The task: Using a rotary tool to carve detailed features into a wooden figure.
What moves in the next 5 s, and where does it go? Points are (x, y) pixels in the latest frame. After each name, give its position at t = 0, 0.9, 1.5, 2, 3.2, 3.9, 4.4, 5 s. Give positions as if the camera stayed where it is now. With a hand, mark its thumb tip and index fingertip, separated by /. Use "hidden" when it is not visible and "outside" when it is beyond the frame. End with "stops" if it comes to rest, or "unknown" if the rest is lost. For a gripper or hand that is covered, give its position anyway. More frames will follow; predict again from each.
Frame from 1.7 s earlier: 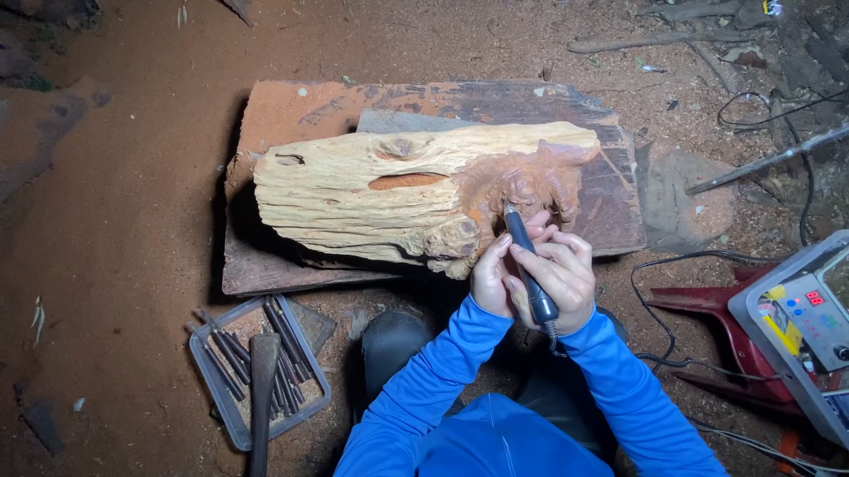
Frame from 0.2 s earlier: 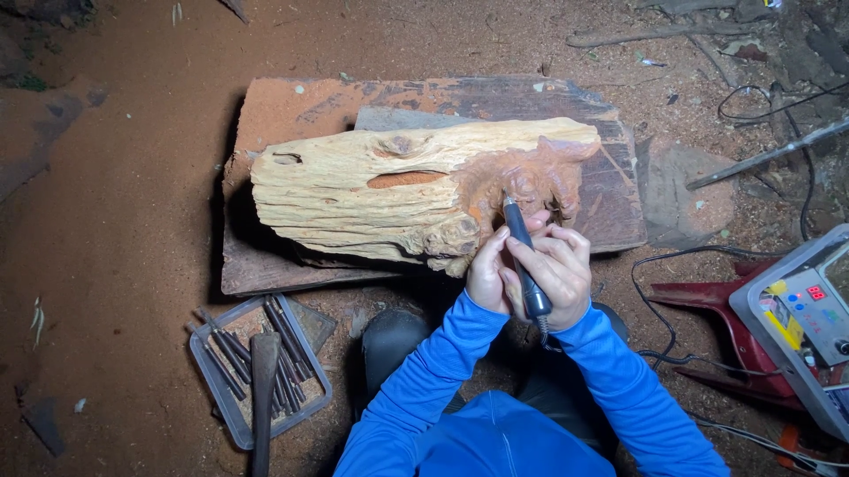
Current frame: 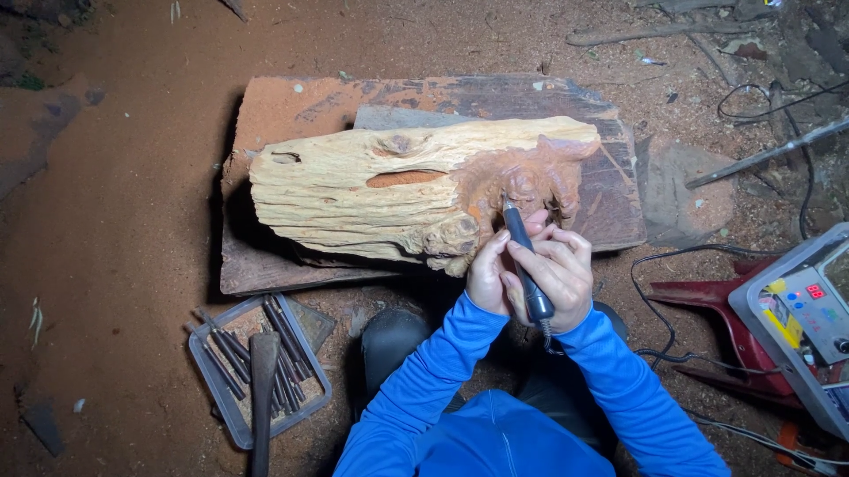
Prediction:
black rotary carving tool: (527, 261) (529, 265) (528, 266) (529, 270) (553, 251) stops
left hand: (503, 224)/(537, 217) (510, 229)/(532, 231) (509, 234)/(529, 228) (511, 241)/(530, 233) (534, 226)/(553, 211) (544, 230)/(557, 210) (546, 232)/(560, 213) (542, 228)/(554, 208)
right hand: (505, 269)/(507, 241) (507, 274)/(507, 246) (507, 275)/(507, 248) (509, 278)/(509, 251) (534, 262)/(539, 231) (543, 262)/(550, 232) stops

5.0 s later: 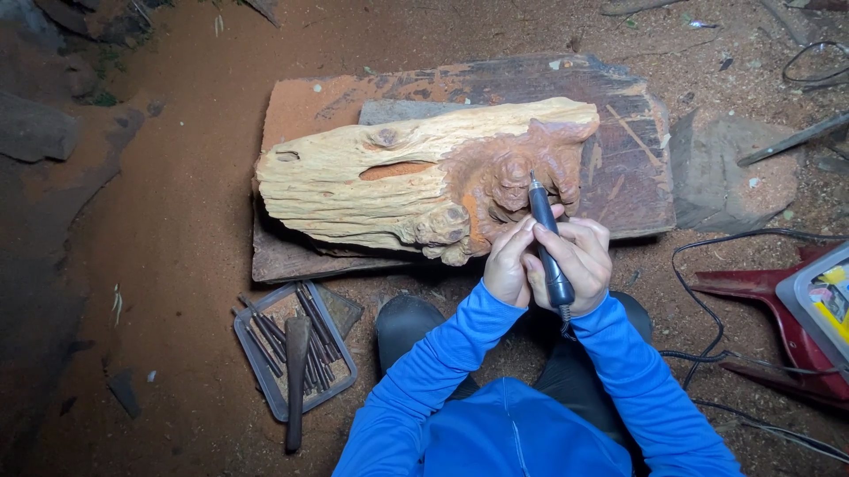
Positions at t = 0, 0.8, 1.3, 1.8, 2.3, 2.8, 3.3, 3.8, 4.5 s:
black rotary carving tool: (549, 245) (533, 243) (548, 239) (544, 221) (545, 217) (578, 223) (569, 218) (569, 212) (583, 212)
left hand: (536, 220)/(550, 199) (515, 219)/(533, 199) (532, 214)/(548, 196) (526, 195)/(541, 187) (522, 194)/(536, 183) (559, 199)/(563, 192) (555, 197)/(554, 190) (553, 195)/(551, 188) (556, 203)/(568, 197)
right hand: (526, 255)/(533, 224) (512, 256)/(513, 226) (525, 251)/(529, 220) (521, 234)/(523, 202) (521, 230)/(519, 202) (551, 236)/(552, 202) (545, 225)/(552, 200) (551, 218)/(554, 192) (570, 225)/(574, 194)

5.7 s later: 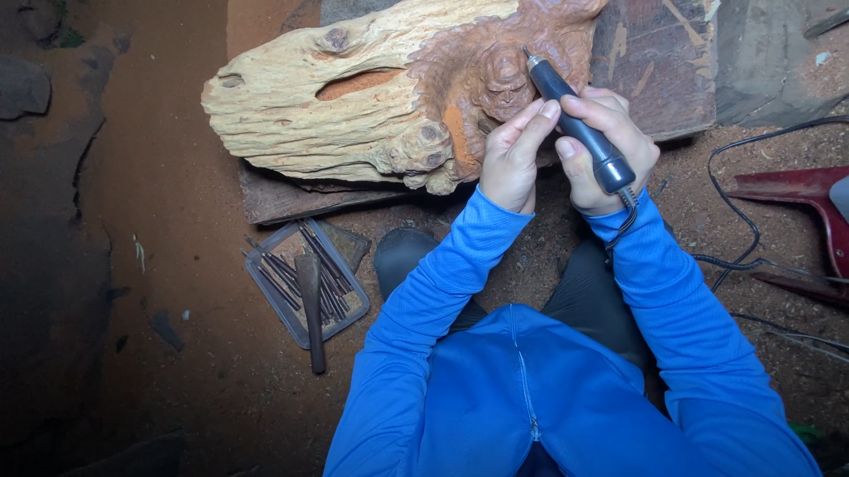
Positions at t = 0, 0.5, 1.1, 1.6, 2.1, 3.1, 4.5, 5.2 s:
black rotary carving tool: (580, 123) (576, 126) (577, 125) (573, 124) (570, 130) stops
right hand: (558, 143)/(566, 98) (553, 138)/(561, 99) (554, 135)/(561, 100) (546, 134)/(557, 100) (545, 140)/(552, 107) (544, 145)/(552, 110) stops

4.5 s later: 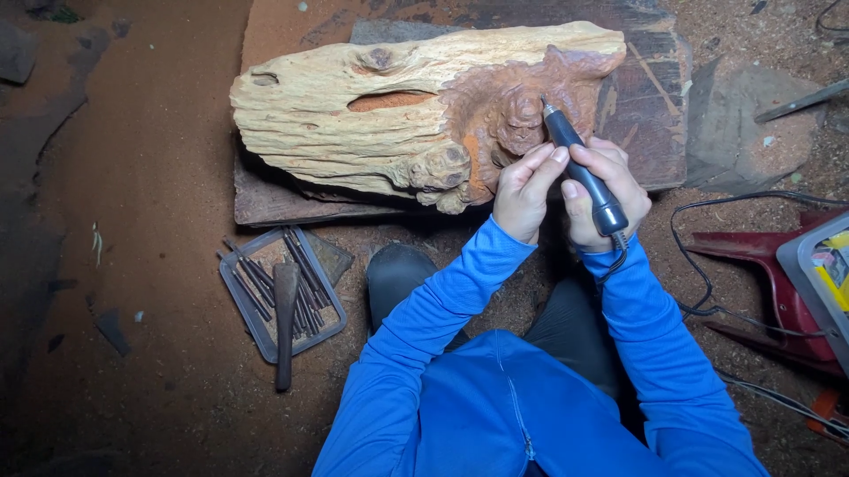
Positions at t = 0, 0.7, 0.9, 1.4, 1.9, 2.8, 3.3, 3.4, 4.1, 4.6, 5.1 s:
black rotary carving tool: (584, 170) (585, 168) (604, 196) (588, 176) (590, 185) (536, 178) (545, 181) (567, 206) (569, 162) (548, 143) (555, 143)
left hand: (568, 154)/(573, 143) (573, 152)/(576, 144) (592, 176)/(594, 165) (579, 158)/(578, 152) (577, 163)/(579, 158) (514, 151)/(541, 142) (523, 159)/(544, 148) (537, 165)/(562, 152) (529, 132)/(551, 125) (501, 111)/(538, 106) (512, 110)/(542, 109)
right hand: (564, 179)/(573, 146) (564, 176)/(573, 145) (583, 207)/(597, 171) (568, 186)/(577, 154) (568, 193)/(577, 163) (516, 191)/(519, 160) (517, 196)/(519, 161) (540, 225)/(546, 180) (525, 163)/(530, 131) (496, 136)/(498, 119) (506, 135)/(507, 116)

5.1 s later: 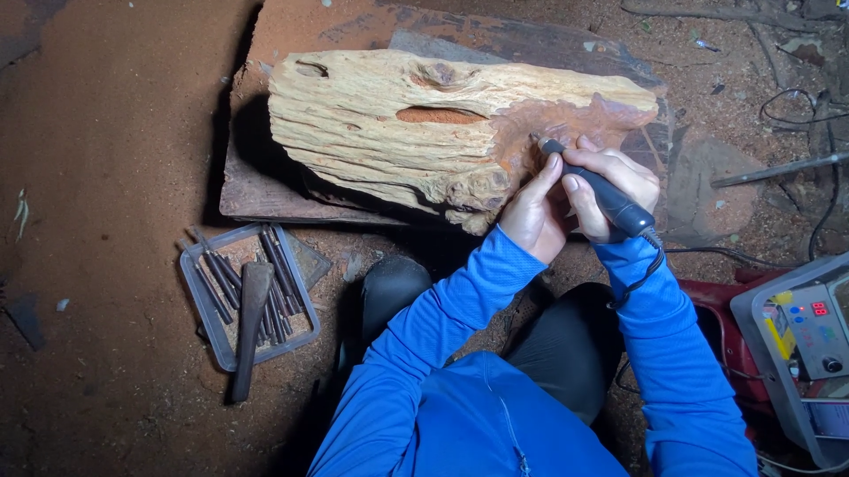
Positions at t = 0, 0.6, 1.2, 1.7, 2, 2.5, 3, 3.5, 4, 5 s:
black rotary carving tool: (598, 187) (599, 190) (633, 199) (627, 157) (633, 162) (636, 162) (633, 161) (655, 166) (648, 154) (650, 151)
left hand: (558, 149)/(579, 153) (561, 150)/(586, 152) (592, 155)/(604, 160) (576, 133)/(588, 147) (583, 131)/(594, 142) (587, 135)/(596, 145) (581, 135)/(591, 146) (600, 149)/(619, 143) (587, 142)/(611, 136) (591, 139)/(613, 137)
right hand: (565, 173)/(564, 155) (567, 172)/(566, 158) (600, 179)/(606, 161) (589, 144)/(586, 129) (599, 141)/(595, 127) (601, 143)/(597, 129) (596, 141)/(590, 127) (631, 156)/(624, 121) (611, 152)/(606, 127) (617, 147)/(610, 125)

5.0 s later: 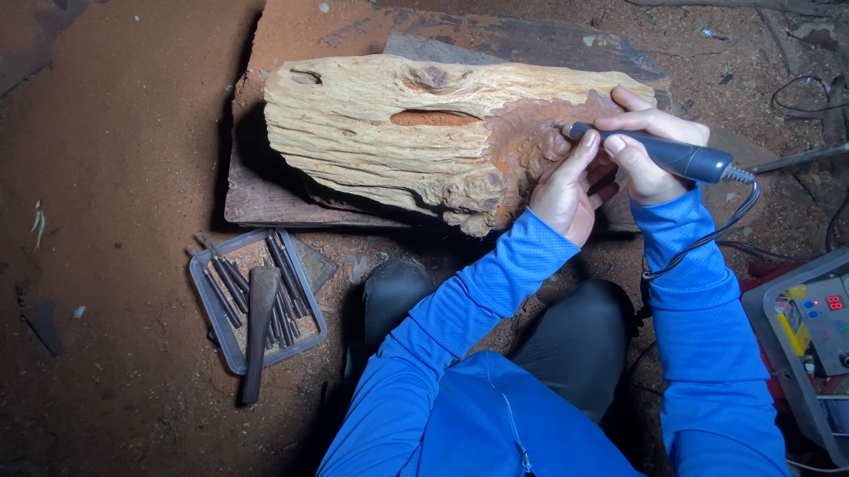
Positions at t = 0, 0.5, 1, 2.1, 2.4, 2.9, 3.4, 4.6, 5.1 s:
black rotary carving tool: (647, 150) (647, 149) (658, 152) (670, 157) (662, 152) (661, 162) (657, 163) (584, 220) (571, 221)
left hand: (588, 138)/(611, 136) (587, 139)/(610, 134) (597, 139)/(617, 140) (614, 143)/(636, 139) (607, 136)/(628, 133) (610, 141)/(629, 139) (598, 144)/(624, 146) (560, 172)/(587, 171) (551, 164)/(584, 169)
right hand: (614, 146)/(607, 124) (611, 144)/(605, 123) (623, 143)/(619, 120) (646, 144)/(637, 121) (635, 141)/(628, 118) (662, 168)/(655, 130) (653, 167)/(643, 134) (562, 224)/(574, 195) (552, 222)/(564, 193)

